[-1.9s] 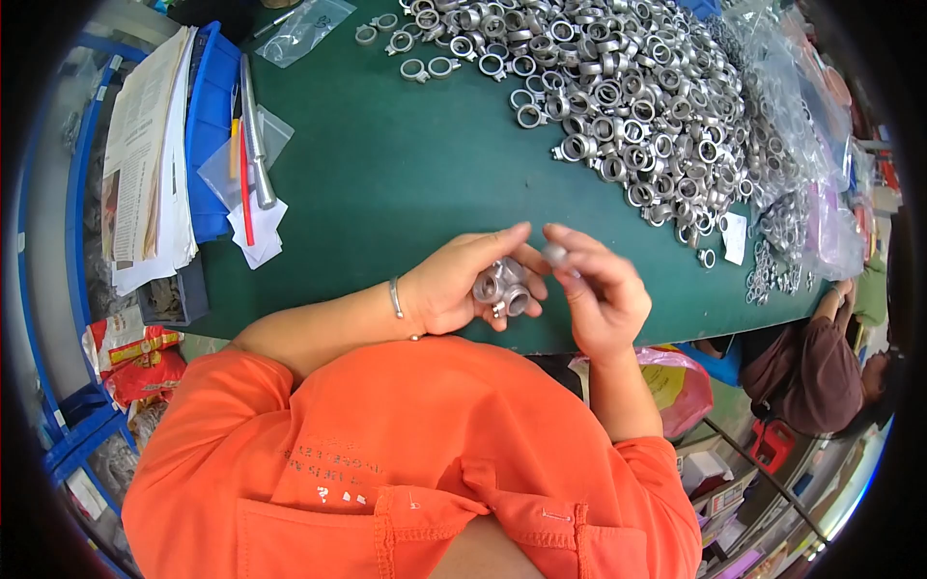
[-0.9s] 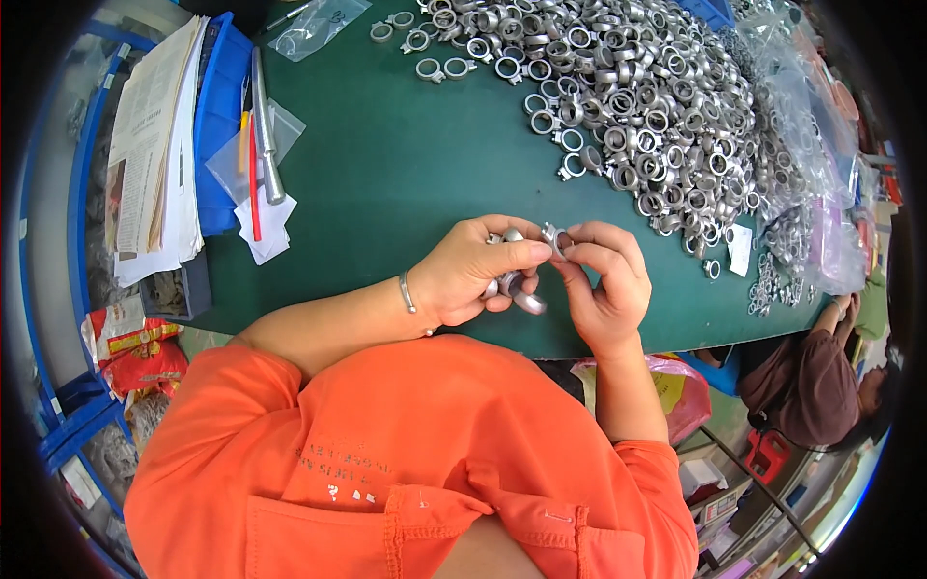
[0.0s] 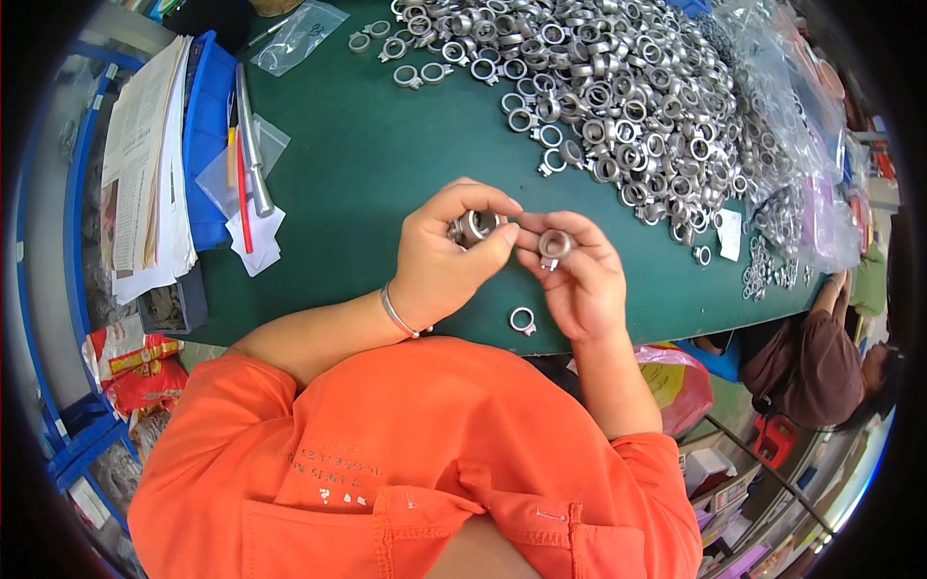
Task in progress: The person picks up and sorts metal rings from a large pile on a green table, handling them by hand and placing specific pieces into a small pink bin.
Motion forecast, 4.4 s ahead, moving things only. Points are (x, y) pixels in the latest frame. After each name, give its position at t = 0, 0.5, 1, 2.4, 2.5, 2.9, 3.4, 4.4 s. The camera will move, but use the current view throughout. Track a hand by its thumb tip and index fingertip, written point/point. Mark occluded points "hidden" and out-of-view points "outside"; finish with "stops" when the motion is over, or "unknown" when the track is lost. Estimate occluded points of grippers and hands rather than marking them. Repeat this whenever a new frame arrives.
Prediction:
handful of silver rings: (474, 229) (587, 315) (661, 389) hidden hidden hidden hidden hidden
silver metal ring: (555, 246) (612, 297) hidden hidden hidden hidden hidden hidden
silver metal ring: (521, 320) (521, 320) (539, 301) hidden hidden hidden hidden hidden
heap of silver rings: (616, 84) (616, 84) (616, 84) (538, 0) (529, 17) (513, 33) (503, 77) (551, 133)
left hand: (514, 226)/(514, 208) (509, 221)/(518, 209) (526, 306)/(546, 295) (404, 16)/(381, 3) (405, 17)/(396, 7) (413, 2)/(406, 8) (431, 47)/(412, 30) outside
right hand: (563, 241)/(546, 213) (587, 288)/(589, 276) (680, 377)/(678, 374) (627, 90)/(631, 65) (543, 2)/outside outside (436, 47)/(438, 38) outside

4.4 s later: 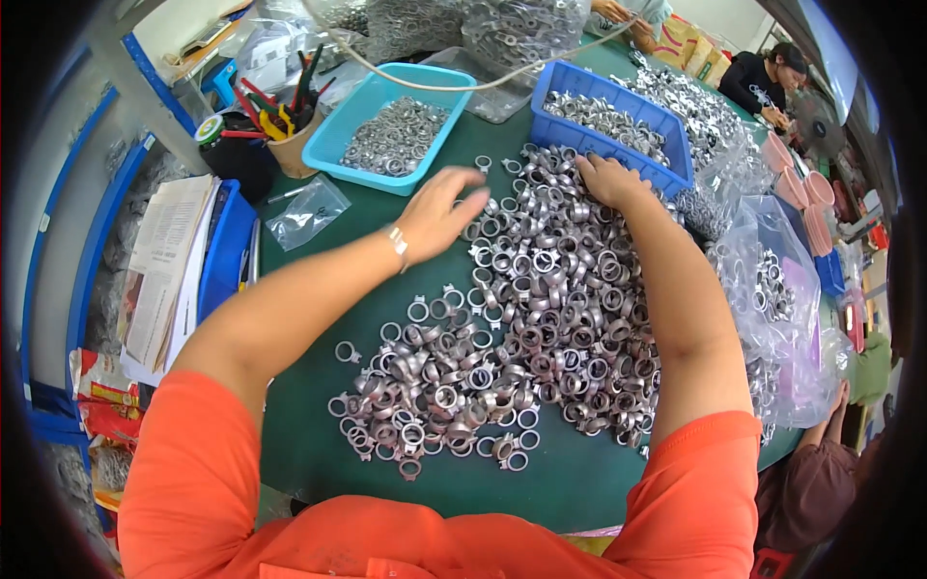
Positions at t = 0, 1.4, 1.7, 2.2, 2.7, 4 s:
heap of silver rings: (521, 333) (484, 346) (465, 381) (469, 397) (450, 417) (450, 417)
silver metal ring: hidden hidden hidden (532, 477) (496, 483) (433, 502)
left hand: (483, 200)/(478, 182) (441, 251)/(458, 281) (450, 379)/(474, 345) (420, 452)/(436, 424) (416, 500)/(422, 500) (418, 496)/(430, 507)
right hand: (579, 158)/(593, 156) (456, 364)/(454, 314) (499, 420)/(502, 377) (536, 493)/(538, 482) (491, 494)/(503, 481) (435, 511)/(434, 492)

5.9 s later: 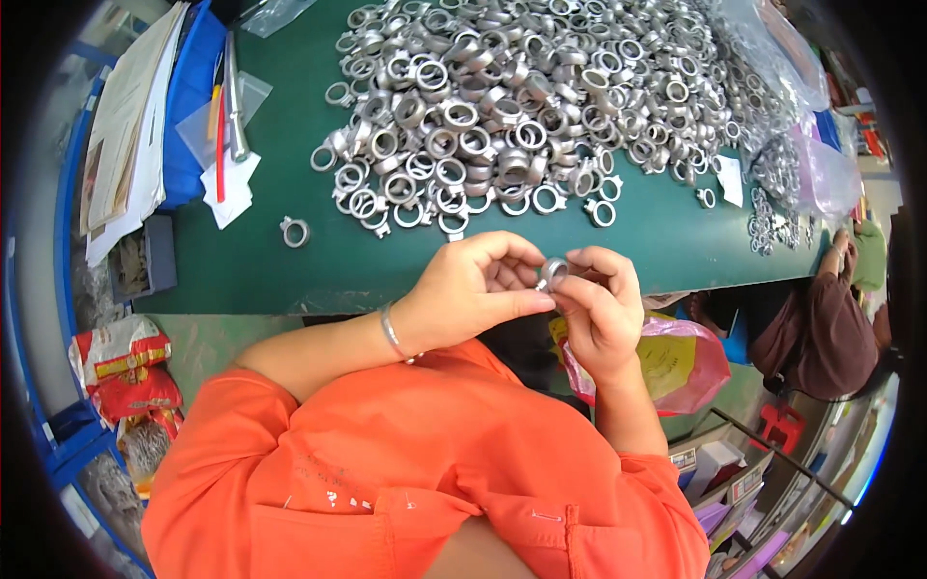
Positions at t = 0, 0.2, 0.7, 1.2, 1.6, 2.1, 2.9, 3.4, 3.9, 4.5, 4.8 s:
silver metal ring: (552, 274) (544, 277) (540, 282) (510, 279) (492, 270) (496, 279) hidden hidden hidden hidden hidden
silver metal ring: (603, 214) (603, 214) (603, 214) (603, 214) (583, 226) (546, 275) hidden hidden hidden hidden hidden
silver metal ring: (610, 190) (610, 190) (610, 190) (610, 190) (610, 190) (610, 190) (576, 219) (547, 258) hidden hidden hidden
silver metal ring: hidden hidden hidden hidden hidden hidden (606, 187) (606, 187) (608, 188) (550, 255) (550, 267)
handful of silver rings: hidden hidden hidden hidden hidden hidden (488, 255) (486, 271) (494, 268) (501, 261) (502, 275)
left hand: (538, 297)/(540, 270) (522, 288)/(529, 269) (525, 301)/(527, 289) (509, 253)/(532, 254) (524, 277)/(524, 274) (529, 288)/(530, 278) (524, 262)/(526, 256) (522, 274)/(522, 264) (516, 255)/(522, 257) (540, 272)/(541, 263) (533, 282)/(539, 264)
right hand: (555, 289)/(562, 280) (552, 291)/(567, 267) (552, 281)/(558, 269) (531, 304)/(527, 306) (587, 247)/(594, 238) (551, 277)/(562, 264) (552, 242)/(567, 235) (551, 274)/(570, 262) (596, 192)/(608, 181) (555, 273)/(558, 268) (558, 274)/(573, 259)

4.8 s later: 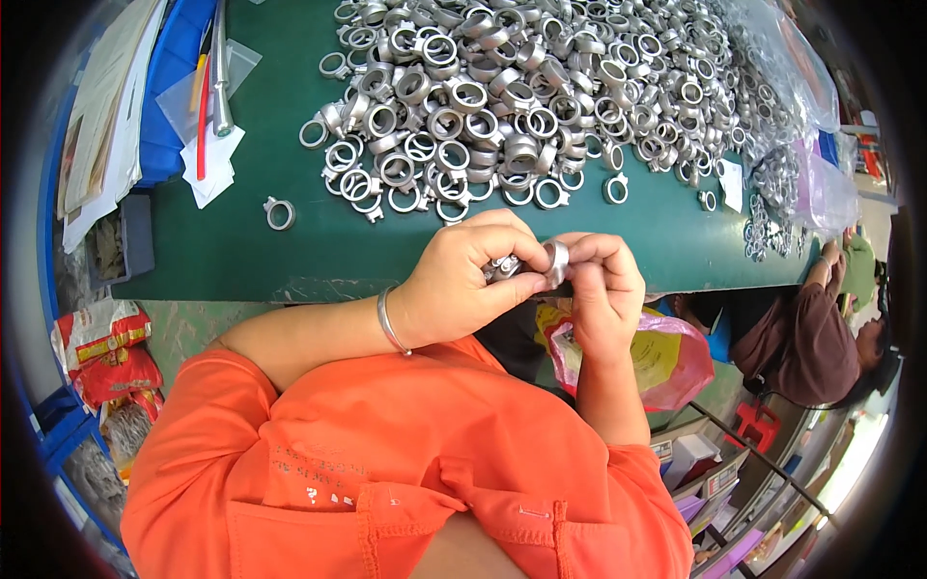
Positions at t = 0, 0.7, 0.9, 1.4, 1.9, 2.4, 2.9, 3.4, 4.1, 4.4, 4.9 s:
silver metal ring: (616, 190) (597, 225) (567, 249) (531, 264) hidden hidden hidden hidden hidden hidden hidden
silver metal ring: (614, 158) (614, 158) (614, 158) (614, 158) (607, 196) (583, 226) (600, 239) hidden hidden hidden hidden
silver metal ring: hidden hidden hidden hidden (548, 194) (548, 194) (548, 194) (556, 199) (583, 253) (580, 256) (576, 262)
silver metal ring: hidden hidden hidden hidden hidden hidden hidden hidden hidden (551, 160) (536, 227)
handful of silver rings: (503, 268) (501, 251) (506, 252) (500, 265) (501, 251) (496, 259) (497, 258) (496, 254) (496, 253) (496, 251) (475, 231)
left hand: (535, 277)/(543, 259) (541, 263)/(541, 261) (551, 265)/(548, 255) (523, 222)/(544, 225) (538, 254)/(536, 250) (532, 263)/(530, 259) (532, 259)/(532, 255) (529, 254)/(531, 250) (536, 265)/(535, 249) (535, 263)/(528, 250) (521, 242)/(519, 223)
right hand: (561, 270)/(578, 255) (597, 242)/(601, 240) (551, 270)/(565, 260) (557, 276)/(552, 277) (596, 214)/(599, 207) (581, 236)/(575, 224) (603, 239)/(581, 213) (553, 222)/(562, 210) (581, 271)/(570, 223) (548, 170)/(565, 173) (542, 245)/(556, 238)

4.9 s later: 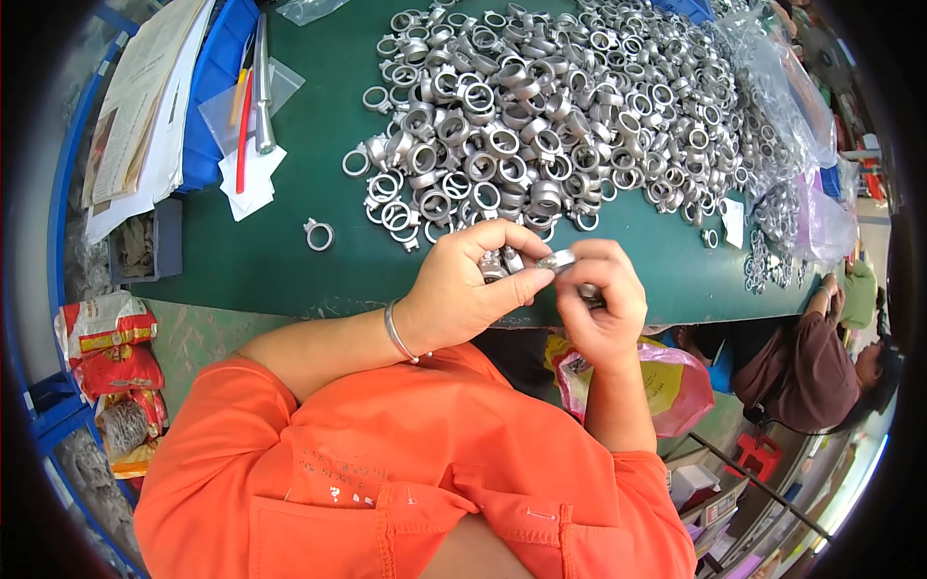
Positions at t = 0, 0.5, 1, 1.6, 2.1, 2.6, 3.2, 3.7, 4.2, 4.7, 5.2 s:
silver metal ring: (555, 262) (620, 279) hidden hidden hidden hidden hidden hidden hidden hidden hidden
silver metal ring: hidden hidden (561, 229) (535, 270) (543, 270) (541, 264) hidden hidden hidden hidden hidden
handful of silver rings: (501, 263) (486, 266) (488, 270) (485, 261) (487, 268) (485, 273) (676, 371) hidden hidden hidden hidden
silver metal ring: hidden hidden hidden hidden hidden hidden hidden hidden (581, 232) (559, 287) (551, 297)
left hand: (542, 275)/(540, 258) (520, 274)/(524, 261) (529, 273)/(528, 270) (515, 267)/(522, 250) (530, 290)/(527, 263) (515, 270)/(525, 257) (555, 266)/(564, 260) (549, 511)/(564, 514) (501, 345)/(517, 362) (529, 296)/(533, 289) (542, 314)/(548, 285)
right hand: (559, 278)/(572, 273) (633, 272)/(626, 232) (561, 229)/(571, 215) (550, 276)/(555, 260) (531, 279)/(545, 274) (562, 254)/(555, 237) (705, 363)/(705, 343) (674, 363)/(686, 362) (589, 250)/(591, 241) (557, 298)/(564, 290) (571, 266)/(554, 258)

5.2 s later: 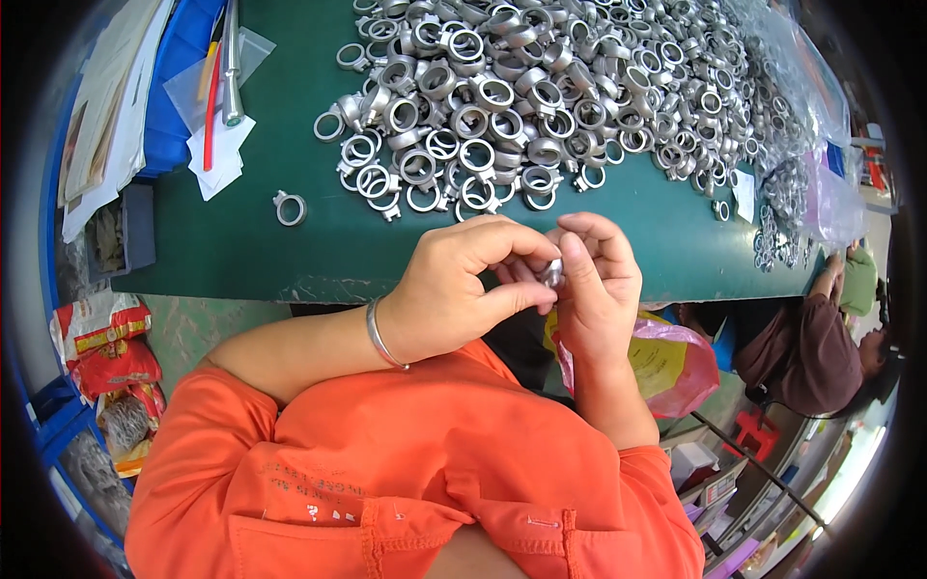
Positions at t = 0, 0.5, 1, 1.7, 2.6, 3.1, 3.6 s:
silver metal ring: (553, 272) (550, 257) (860, 117) hidden hidden hidden hidden
silver metal ring: hidden hidden hidden (535, 244) (523, 245) (508, 243) (451, 251)
silver metal ring: hidden hidden hidden (540, 194) (540, 194) (540, 194) (539, 214)
left hand: (544, 291)/(550, 259) (532, 266)/(536, 248) (522, 294)/(535, 287) (513, 262)/(518, 247) (494, 229)/(526, 227) (485, 225)/(515, 226) (491, 256)/(495, 249)
right hand: (575, 236)/(556, 227) (562, 252)/(548, 246) unknown

